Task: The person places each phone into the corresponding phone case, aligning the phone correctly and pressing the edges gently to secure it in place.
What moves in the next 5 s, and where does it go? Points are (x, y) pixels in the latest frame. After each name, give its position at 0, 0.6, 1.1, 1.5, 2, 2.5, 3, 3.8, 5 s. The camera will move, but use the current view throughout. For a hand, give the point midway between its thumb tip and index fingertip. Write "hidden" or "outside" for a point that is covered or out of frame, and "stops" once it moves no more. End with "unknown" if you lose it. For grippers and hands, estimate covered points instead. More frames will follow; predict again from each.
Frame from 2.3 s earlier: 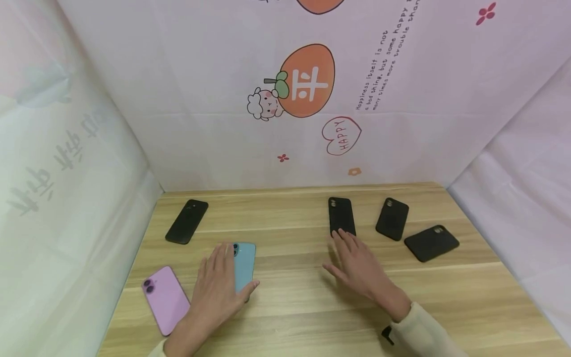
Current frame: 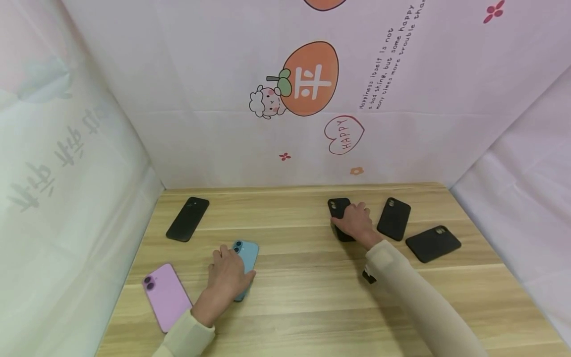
light blue phone: (243, 270) (244, 268) (245, 263) (246, 262) (247, 262) (248, 265) (249, 261) (257, 263) (269, 263)
black phone case: (343, 219) (344, 221) (345, 223) (348, 226) (350, 228) (350, 229) (349, 234) (341, 241) (313, 244)
left hand: (248, 267) (248, 265) (250, 261) (251, 261) (252, 256) (255, 254) (258, 247) (269, 249) (278, 248)
right hand: (348, 215) (347, 222) (350, 219) (352, 220) (354, 220) (353, 222) (352, 227) (345, 234) (319, 238)

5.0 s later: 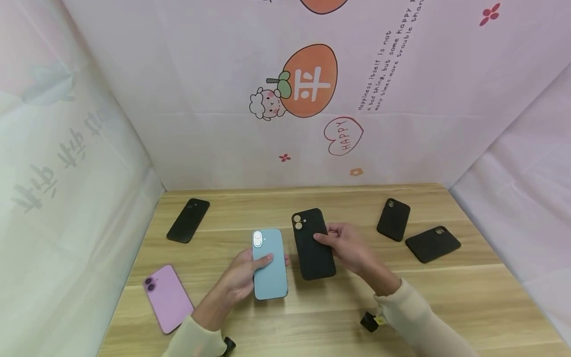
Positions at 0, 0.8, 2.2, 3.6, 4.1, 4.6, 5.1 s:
light blue phone: (269, 264) (273, 266) (281, 269) stops
black phone case: (313, 244) (295, 249) (281, 257) (282, 263) (283, 265) (283, 268) (282, 270)
left hand: (279, 249) (284, 246) (290, 248) (294, 253) (295, 254) (295, 255) (295, 259)
right hand: (319, 238) (301, 240) (287, 248) (291, 227) (290, 230) (290, 233) (290, 235)

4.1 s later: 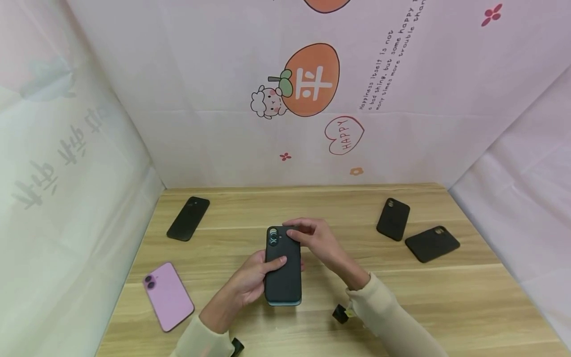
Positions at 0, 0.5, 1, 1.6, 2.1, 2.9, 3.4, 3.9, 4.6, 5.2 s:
light blue phone: (284, 270) (283, 268) (282, 270) (284, 270) (284, 271) (286, 272) (287, 271) (287, 269) (283, 263) (277, 256)
left hand: (295, 253) (295, 254) (296, 258) (297, 259) (299, 260) (300, 261) (290, 256) (289, 256) (283, 250) (275, 244)
right hand: (290, 229) (290, 232) (290, 234) (293, 236) (295, 236) (297, 236) (299, 236) (299, 235) (296, 249) (291, 259)

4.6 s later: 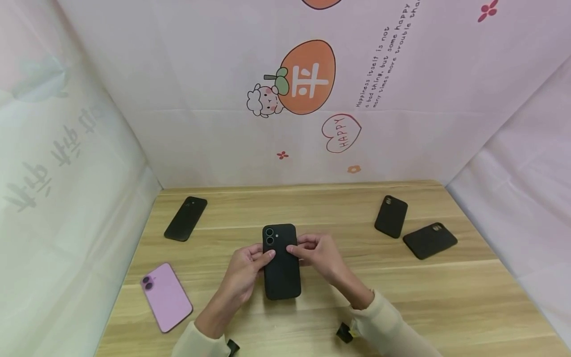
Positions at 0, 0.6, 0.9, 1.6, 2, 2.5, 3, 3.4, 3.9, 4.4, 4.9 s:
light blue phone: (281, 262) (275, 256) (276, 258) (283, 266) (288, 279) (292, 282) (288, 260) (285, 252) stops
black phone case: (281, 262) (275, 256) (276, 258) (283, 266) (288, 279) (292, 282) (288, 260) (285, 252) stops
left hand: (281, 249) (273, 243) (275, 246) (276, 248) (282, 260) (288, 265) (280, 247) (273, 242) stops
right hand: (294, 248) (289, 258) (290, 260) (297, 269) (303, 279) (307, 280) (305, 254) (310, 243) (313, 239) stops

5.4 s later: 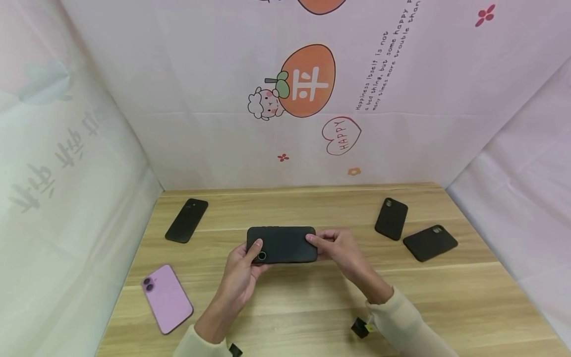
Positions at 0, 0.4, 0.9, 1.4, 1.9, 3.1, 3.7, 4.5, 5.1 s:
light blue phone: (282, 245) (277, 242) (276, 241) (277, 243) (278, 243) (286, 262) (292, 254) (310, 262) (324, 276)
black phone case: (282, 245) (277, 242) (276, 241) (277, 243) (278, 243) (286, 262) (292, 254) (310, 262) (324, 276)
left hand: (268, 237) (264, 236) (262, 235) (263, 236) (265, 235) (279, 247) (286, 245) (306, 253) (322, 265)
right hand: (314, 243) (308, 249) (306, 253) (310, 258) (308, 258) (307, 261) (312, 259) (326, 265) (337, 277)

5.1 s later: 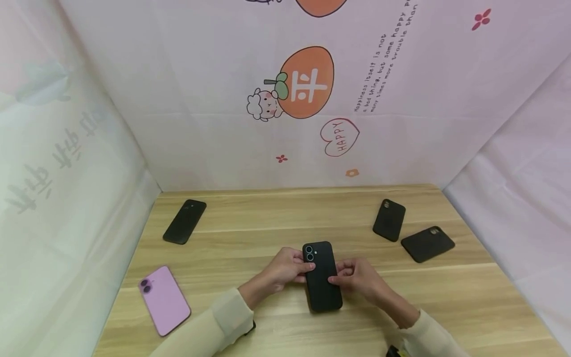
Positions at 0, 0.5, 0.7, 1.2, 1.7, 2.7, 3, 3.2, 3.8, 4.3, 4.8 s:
left hand: (321, 266) (322, 270) (321, 271) (317, 271) (314, 269) (290, 248) (250, 243) (217, 247) (174, 273) (169, 294) (174, 300)
right hand: (335, 278) (336, 284) (336, 283) (336, 281) (336, 281) (353, 262) (385, 246) (408, 246) (441, 248) (434, 246) (431, 242)

